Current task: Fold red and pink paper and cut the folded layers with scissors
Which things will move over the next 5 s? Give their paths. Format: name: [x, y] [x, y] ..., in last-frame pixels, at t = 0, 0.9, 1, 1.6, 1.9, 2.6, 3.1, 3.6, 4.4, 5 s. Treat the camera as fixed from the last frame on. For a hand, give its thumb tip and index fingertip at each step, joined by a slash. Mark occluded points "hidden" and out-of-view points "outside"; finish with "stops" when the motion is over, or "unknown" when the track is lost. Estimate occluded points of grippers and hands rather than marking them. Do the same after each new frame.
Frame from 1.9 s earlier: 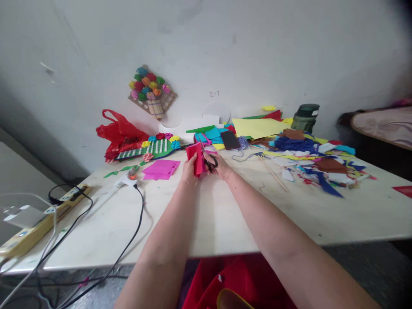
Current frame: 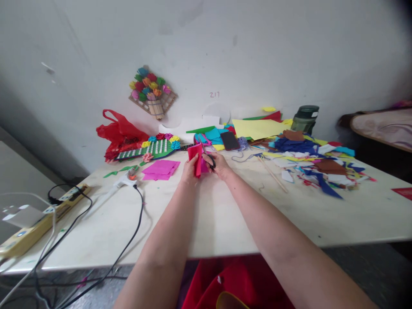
black-handled scissors: [209, 160] [215, 159] [216, 161] [219, 166] stops
red paper square: [196, 159] [194, 160] [194, 160] [198, 161] [201, 161] [201, 159] [203, 158] [205, 159] [206, 160] [225, 149]
left hand: [199, 154]/[202, 155] [195, 153]/[195, 154] [195, 153]/[195, 155] [199, 154]/[198, 155] [200, 155]/[199, 155] [193, 153]/[192, 158] [198, 156]/[197, 159] [197, 155]/[198, 158] [200, 156]/[200, 158] [193, 155]/[192, 158]
right hand: [201, 155]/[207, 160] [212, 162]/[217, 161] [215, 164]/[220, 162] [207, 156]/[211, 164] [206, 161]/[212, 165] [212, 155]/[213, 162] [214, 154]/[214, 158] [217, 153]/[215, 150] [213, 154]/[215, 159] [232, 150]/[230, 149]

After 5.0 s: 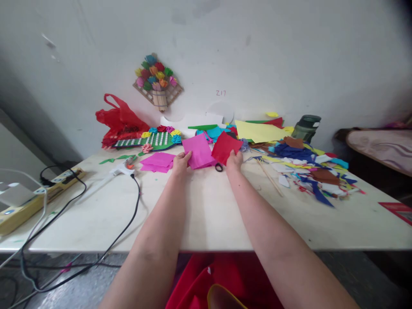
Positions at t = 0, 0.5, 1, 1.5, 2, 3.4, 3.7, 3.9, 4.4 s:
red paper square: [226, 149] [224, 151] [223, 153] [222, 153] [222, 153] [221, 160] stops
pink paper square: [198, 150] [191, 152] [166, 153] [161, 159] [165, 149] [165, 157] [167, 157] [168, 148] [164, 159]
left hand: [194, 151]/[193, 154] [187, 151]/[185, 154] [163, 154]/[166, 156] [154, 156]/[154, 157] [169, 148]/[173, 154] [159, 154]/[154, 148] [160, 154]/[163, 147] [160, 152]/[163, 143] [162, 154]/[161, 155]
right hand: [233, 150]/[231, 149] [232, 151]/[229, 149] [230, 152]/[228, 151] [229, 152]/[227, 151] [229, 152]/[227, 152] [207, 159]/[205, 150] [188, 169]/[183, 168] [180, 168]/[177, 166] [168, 167]/[167, 165]

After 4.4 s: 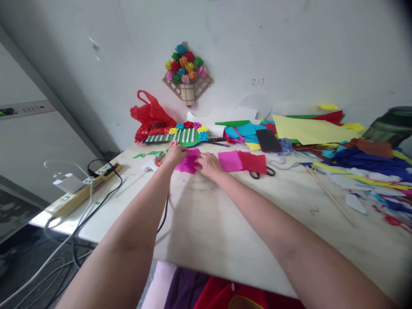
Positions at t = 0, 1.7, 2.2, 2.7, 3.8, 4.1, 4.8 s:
left hand: [189, 152]/[187, 152] [193, 161]/[190, 158] [189, 153]/[186, 153] [191, 155]/[188, 158] [198, 153]/[191, 162] [217, 154]/[211, 157] [235, 167]/[229, 164]
right hand: [195, 167]/[194, 163] [199, 159]/[198, 160] [196, 171]/[193, 171] [198, 161]/[196, 162] [210, 153]/[208, 154] [247, 148]/[244, 145] [262, 165]/[266, 162]

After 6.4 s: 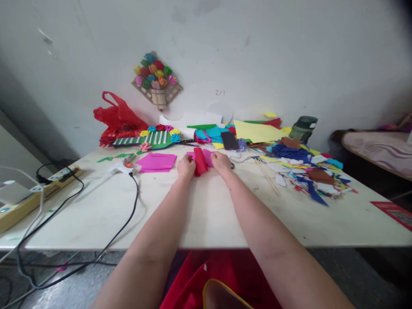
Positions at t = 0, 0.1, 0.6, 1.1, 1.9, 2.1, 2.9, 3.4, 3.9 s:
black-handled scissors: [232, 165] [233, 165] [244, 165] stops
red paper square: [201, 161] [202, 161] [209, 166] [209, 166] [213, 169] [213, 169] [214, 168] [210, 156] [220, 159]
long pink paper strip: [207, 157] [209, 158] [205, 155] [205, 155] [205, 155] [205, 155] [205, 155] [195, 158] [201, 158]
left hand: [192, 161]/[192, 156] [195, 160]/[194, 155] [203, 166]/[202, 161] [204, 165]/[201, 160] [209, 165]/[201, 161] [209, 166]/[202, 162] [209, 164]/[201, 161] [203, 155]/[202, 158] [205, 166]/[203, 162]
right hand: [213, 155]/[212, 158] [217, 157]/[216, 157] [224, 160]/[226, 159] [216, 163]/[219, 160] [221, 159]/[219, 160] [219, 160]/[221, 159] [219, 161]/[219, 160] [218, 148]/[219, 150] [229, 153]/[228, 150]

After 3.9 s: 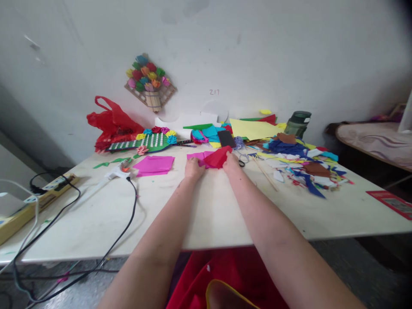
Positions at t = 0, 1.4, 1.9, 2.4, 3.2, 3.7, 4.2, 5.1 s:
red paper square: [218, 158] [221, 156] [207, 152] [193, 176] stops
long pink paper strip: [199, 158] [195, 160] [198, 159] [201, 158] [201, 157] [208, 158] [212, 156] [212, 157]
left hand: [203, 166]/[201, 163] [179, 159]/[181, 158] unknown
right hand: [226, 151]/[226, 149] [229, 147]/[225, 147] [215, 143]/[215, 145] [204, 160]/[199, 162] [212, 163]/[210, 163] [232, 152]/[228, 150] [239, 150]/[239, 145] [204, 168]/[205, 160]

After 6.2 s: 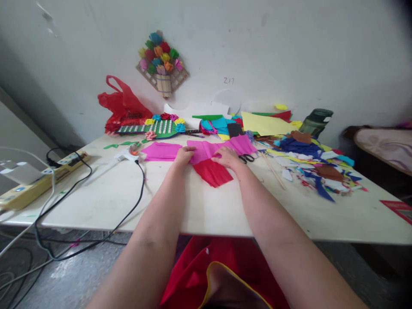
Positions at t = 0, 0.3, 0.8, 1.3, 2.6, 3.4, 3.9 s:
red paper square: [213, 173] [213, 173] [210, 167] [222, 164] [207, 156] stops
long pink paper strip: [218, 149] [218, 149] [220, 147] [222, 147] [234, 148] stops
left hand: [193, 155]/[196, 148] [194, 156]/[197, 147] [197, 155]/[198, 142] [200, 158]/[204, 144] [199, 152]/[200, 145] [199, 148]/[196, 152] [199, 149]/[198, 149]
right hand: [212, 158]/[214, 155] [213, 161]/[215, 159] [213, 153]/[216, 153] [224, 149]/[227, 148] unknown

